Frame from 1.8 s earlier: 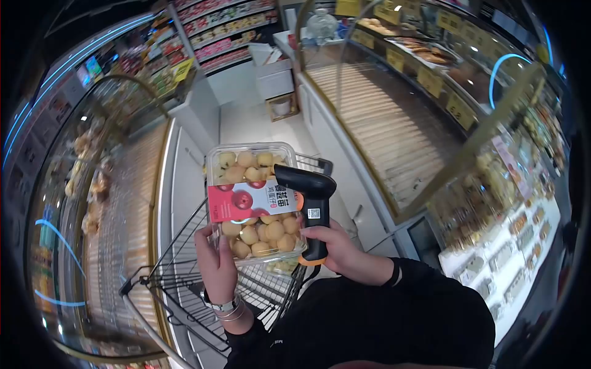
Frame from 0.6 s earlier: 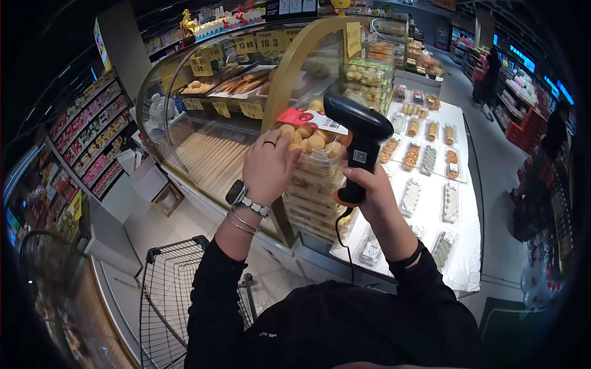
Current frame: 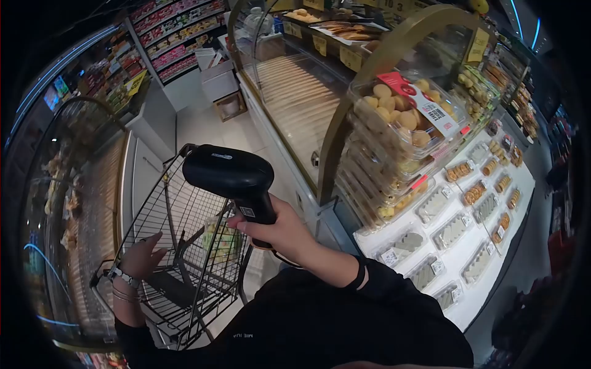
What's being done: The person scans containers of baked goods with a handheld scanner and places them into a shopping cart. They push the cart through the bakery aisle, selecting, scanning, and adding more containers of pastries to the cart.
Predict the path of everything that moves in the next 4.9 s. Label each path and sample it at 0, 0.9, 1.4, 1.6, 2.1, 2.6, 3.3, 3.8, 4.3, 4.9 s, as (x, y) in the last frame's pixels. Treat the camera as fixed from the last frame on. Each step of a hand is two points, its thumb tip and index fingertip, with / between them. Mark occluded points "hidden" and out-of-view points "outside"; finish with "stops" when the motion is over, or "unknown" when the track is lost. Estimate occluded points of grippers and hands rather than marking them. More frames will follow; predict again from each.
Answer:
black and orange barcode scanner: (240, 187) (189, 304) (199, 262) (200, 229) (176, 177) (174, 122) (175, 83) (171, 73) (167, 68) (170, 64)
metal wire shopping cart: (189, 244) (156, 279) (148, 259) (147, 235) (149, 172) (147, 135) (156, 95) (156, 82) (150, 81) (152, 77)
left hand: (165, 258)/(159, 239) (145, 346)/(145, 347) (152, 329)/(154, 333) (155, 300)/(158, 305) (130, 224)/(132, 236) (137, 159)/(136, 171) (144, 110)/(141, 120) (145, 96)/(142, 104) (142, 89)/(140, 97) (144, 83)/(143, 90)
right hand: (241, 225)/(239, 210) (195, 320)/(196, 308) (203, 282)/(201, 271) (204, 250)/(205, 241) (185, 195)/(184, 183) (177, 133)/(182, 127) (177, 91)/(180, 85) (173, 78)/(175, 74) (168, 74)/(170, 72) (170, 70)/(172, 67)

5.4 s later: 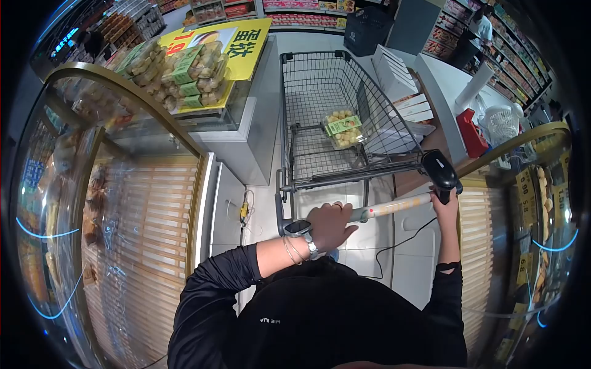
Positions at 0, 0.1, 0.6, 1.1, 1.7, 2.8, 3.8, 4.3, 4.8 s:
clear pastry box with green label: (344, 128) (344, 128) (344, 128) (344, 128) (344, 128) (344, 128) (357, 168) (352, 141) (248, 38)
black and orange barcode scanner: (441, 174) (448, 183) (417, 272) (440, 293) (447, 301) (395, 147) (376, 177) (374, 157) (281, 11)
metal wire shopping cart: (340, 129) (342, 137) (350, 181) (360, 192) (371, 180) (360, 165) (363, 176) stops
left hand: (354, 228)/(347, 209) (360, 253)/(361, 220) (300, 232)/(315, 213) (319, 170)/(316, 165) (320, 163)/(312, 164) (315, 161)/(311, 161) (347, 155)/(340, 157) (345, 125)/(335, 123) (216, 39)/(204, 27)
right hand: (432, 197)/(436, 187) (440, 204)/(447, 194) (397, 293)/(414, 280) (426, 313)/(441, 306) (431, 310)/(443, 311) (389, 151)/(393, 157) (371, 177)/(372, 176) (369, 158)/(369, 158) (276, 20)/(280, 15)

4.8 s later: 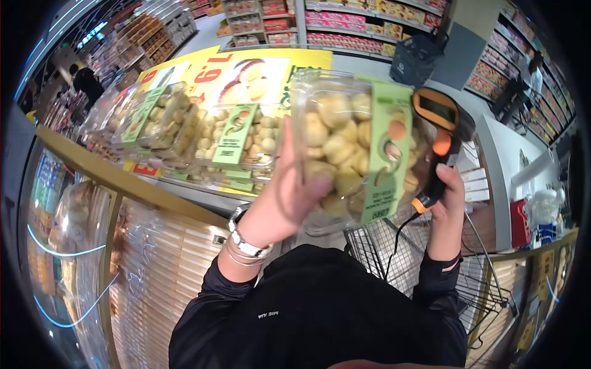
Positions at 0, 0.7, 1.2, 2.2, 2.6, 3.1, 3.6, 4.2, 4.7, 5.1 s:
clear pastry box with green label: (365, 152) (234, 107) (232, 108) (224, 110) (227, 105) stops
black and orange barcode scanner: (443, 140) (297, 54) (301, 74) (292, 78) (390, 110) hidden hidden outside outside hidden
metal wire shopping cart: (420, 263) (420, 263) (420, 263) (420, 263) (420, 263) (420, 263) (432, 270) (420, 273) (420, 296) (416, 299)
left hand: (333, 183)/(290, 119) (154, 140)/(180, 119) (217, 138)/(196, 125) (187, 141)/(167, 124) (184, 197)/(161, 153) (397, 305)/(407, 302) (402, 365)/(414, 356) (396, 363)/(395, 356) outside outside
right hand: (440, 167)/(431, 135) (298, 62)/(289, 70) (306, 91)/(286, 83) (295, 92)/(284, 83) (387, 124)/(372, 105) unknown

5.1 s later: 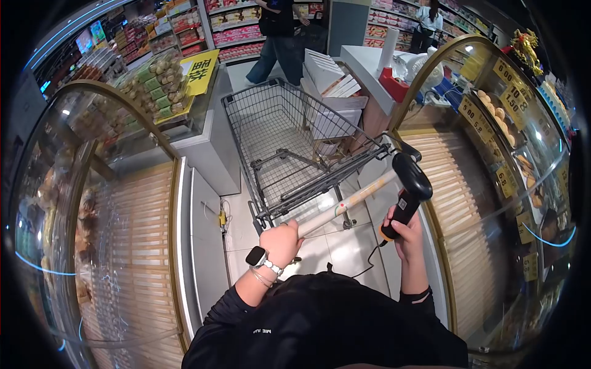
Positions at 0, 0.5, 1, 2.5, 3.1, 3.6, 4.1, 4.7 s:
black and orange barcode scanner: (409, 192) (421, 186) (423, 156) (374, 248) (427, 284) (446, 335) outside outside
metal wire shopping cart: (300, 152) (299, 162) (286, 173) (290, 307) (358, 366) outside outside hidden
left hand: (303, 240)/(291, 232) (289, 242)/(279, 238) (274, 248)/(265, 243) (288, 341)/(280, 339) outside outside outside unknown
right hand: (393, 219)/(395, 199) (419, 216)/(406, 191) (390, 194)/(390, 169) (390, 271)/(397, 263) (432, 300)/(437, 294) (446, 343)/(450, 338) outside outside

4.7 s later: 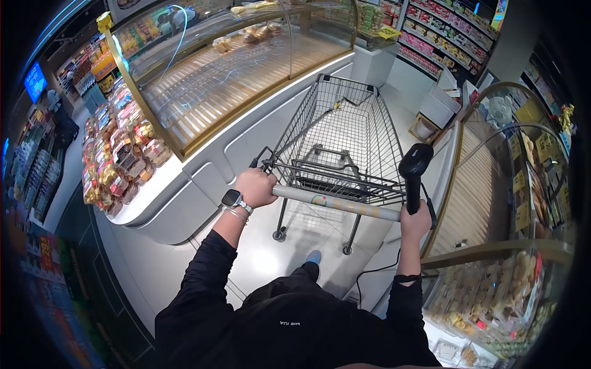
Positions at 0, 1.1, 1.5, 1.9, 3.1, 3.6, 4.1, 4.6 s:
black and orange barcode scanner: (414, 173) (285, 330) outside outside outside outside (70, 315) (48, 249)
metal wire shopping cart: (340, 143) (196, 271) (156, 341) (139, 367) outside (83, 359) (56, 310) (40, 259)
left hand: (273, 190)/(267, 187) (157, 278)/(152, 274) (138, 338)/(133, 336) outside unknown
right hand: (407, 206)/(414, 205) (274, 353)/(286, 353) outside outside unknown

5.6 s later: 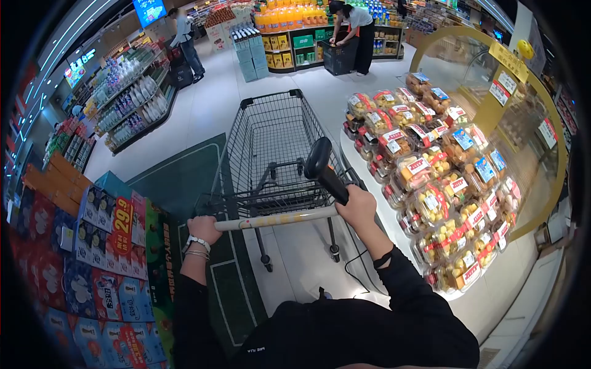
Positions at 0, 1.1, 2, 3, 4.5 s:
black and orange barcode scanner: (323, 168) (292, 69) (355, 43) (418, 50) (440, 58)
metal wire shopping cart: (275, 157) (298, 58) (347, 36) (406, 42) (441, 58)
left hand: (220, 230)/(216, 227) (248, 77)/(248, 76) (319, 42)/(318, 42) (385, 42)/(385, 43) (427, 56)/(431, 57)
right hand: (337, 203)/(347, 195) (292, 82)/(298, 78) (350, 49)/(354, 49) (413, 54)/(416, 54) (433, 56)/(435, 56)

